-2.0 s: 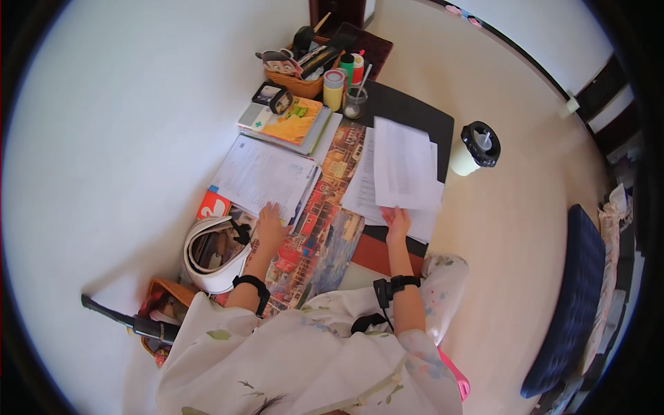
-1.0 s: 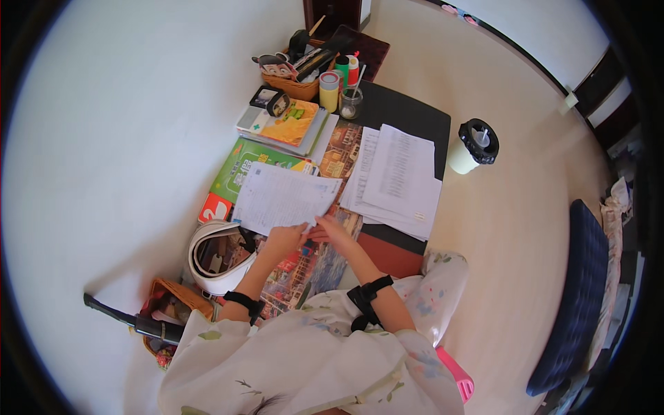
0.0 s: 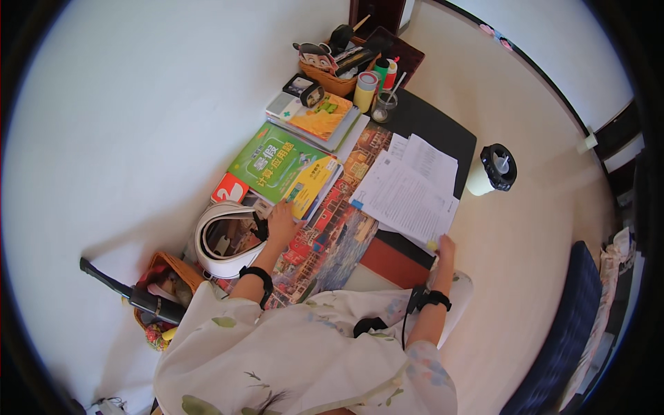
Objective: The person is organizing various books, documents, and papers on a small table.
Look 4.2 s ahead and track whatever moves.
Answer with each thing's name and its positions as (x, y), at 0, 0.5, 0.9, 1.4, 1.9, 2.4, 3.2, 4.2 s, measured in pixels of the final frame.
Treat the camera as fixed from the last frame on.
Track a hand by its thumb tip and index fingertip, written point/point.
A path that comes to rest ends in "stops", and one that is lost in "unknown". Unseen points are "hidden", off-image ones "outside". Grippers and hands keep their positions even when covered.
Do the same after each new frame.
green and yellow workbook: (282, 169) (283, 171) (290, 181) (286, 182) (292, 179) (314, 184) (431, 174) (424, 187)
red booklet with cartoon mascots: hidden hidden (258, 151) (258, 151) (258, 151) (258, 151) (258, 151) (279, 175)
left hand: (303, 221)/(291, 199) (297, 215)/(289, 197) (303, 222)/(298, 215) (296, 229)/(301, 206) (300, 215)/(311, 204) (325, 234)/(332, 215) (309, 211)/(294, 188) (309, 221)/(299, 202)
right hand: (442, 231)/(441, 229) (404, 213)/(406, 207) (329, 217)/(326, 218) (339, 230)/(334, 232) (331, 216)/(329, 218) (344, 207)/(349, 188) (462, 223)/(468, 210) (353, 235)/(346, 237)

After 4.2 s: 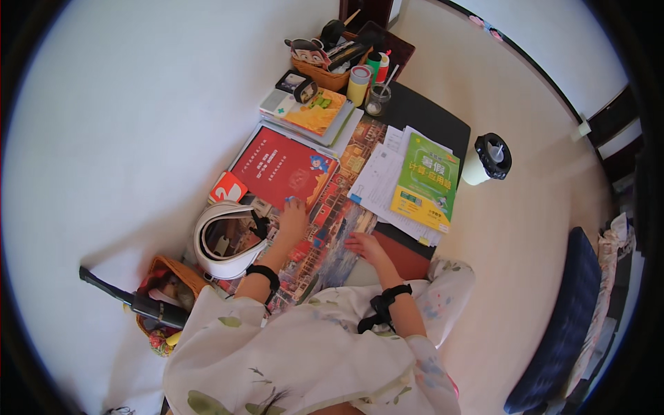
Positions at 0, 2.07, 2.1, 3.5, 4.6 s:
red booklet with cartoon mascots: (283, 170) (349, 218) (353, 219) (407, 185) (401, 186)
left hand: (311, 217)/(301, 197) (292, 185)/(279, 172) (289, 182)/(276, 170) (289, 171)/(286, 182) (310, 201)/(303, 187)
right hand: (355, 229)/(348, 232) (394, 221)/(395, 216) (399, 222)/(399, 217) (424, 219)/(420, 221) (409, 222)/(398, 226)

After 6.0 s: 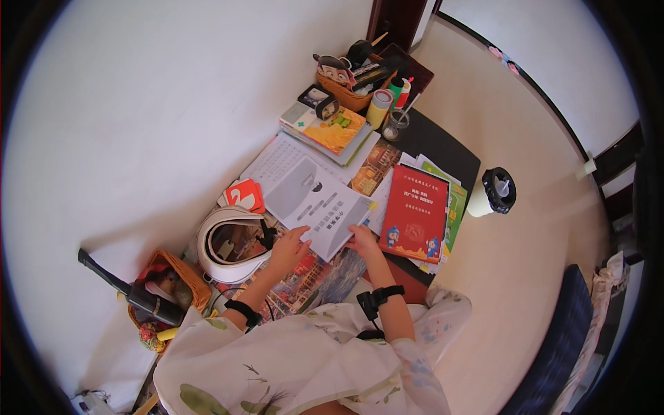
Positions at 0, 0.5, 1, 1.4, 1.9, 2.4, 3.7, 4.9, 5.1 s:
grey and white booklet: (317, 206) (336, 201) (435, 185) (422, 196) stops
white handwritten worksheet: (278, 162) (278, 162) (278, 162) (278, 162) (293, 177) (288, 174) (296, 176) stops
left hand: (309, 241)/(307, 226) (306, 244)/(302, 228) (319, 224)/(310, 203) (313, 216)/(304, 200) (318, 220)/(309, 201) (298, 199)/(294, 202) (318, 217)/(315, 200) stops
right hand: (348, 223)/(345, 219) (368, 219)/(367, 212) (436, 221)/(436, 215) (417, 227)/(414, 224) stops

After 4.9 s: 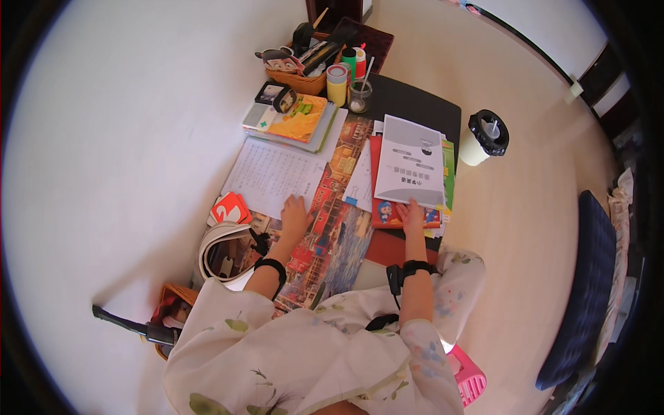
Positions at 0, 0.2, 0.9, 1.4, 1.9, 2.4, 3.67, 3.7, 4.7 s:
left hand: (308, 212)/(300, 196) (309, 210)/(300, 195) (309, 213)/(299, 194) (308, 213)/(299, 194) (302, 210)/(299, 191) (309, 215)/(303, 198) (313, 252)/(310, 251) (314, 252)/(311, 251) (319, 253)/(320, 232)

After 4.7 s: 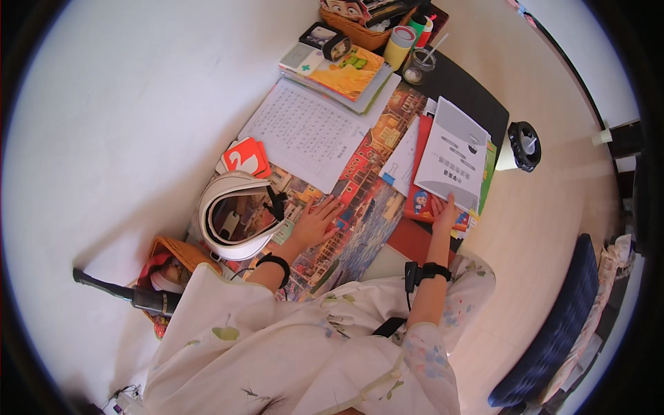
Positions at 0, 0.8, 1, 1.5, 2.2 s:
grey and white booklet: (453, 154) (452, 122) (390, 120) (331, 139) (317, 150)
left hand: (336, 225)/(343, 204) (336, 226)/(342, 206) (330, 220)/(334, 204) (297, 202)/(320, 197) (304, 201)/(329, 201)
right hand: (452, 190)/(449, 190) (452, 178)/(453, 170) (419, 166)/(416, 159) (373, 173)/(368, 169) (356, 177)/(352, 174)

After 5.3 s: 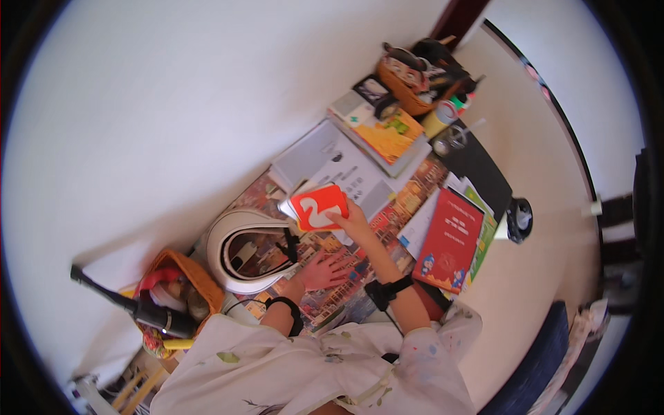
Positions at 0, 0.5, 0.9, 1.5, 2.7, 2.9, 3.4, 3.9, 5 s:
stack of colorful picture cards: (317, 207) (361, 282) (336, 287) (342, 288) (346, 287) (341, 278) (339, 276) (322, 286) (321, 287)
left hand: (323, 245)/(346, 248) (317, 239)/(341, 244) (327, 248)/(334, 252) (345, 284)/(346, 262) (338, 307)/(361, 279) (341, 296)/(356, 267) (341, 288)/(344, 251) (310, 315)/(315, 277) (328, 298)/(337, 276)
right hand: (330, 210)/(333, 193) (371, 279)/(368, 268) (344, 288)/(345, 272) (376, 275)/(381, 266) (368, 270)/(372, 269) stops

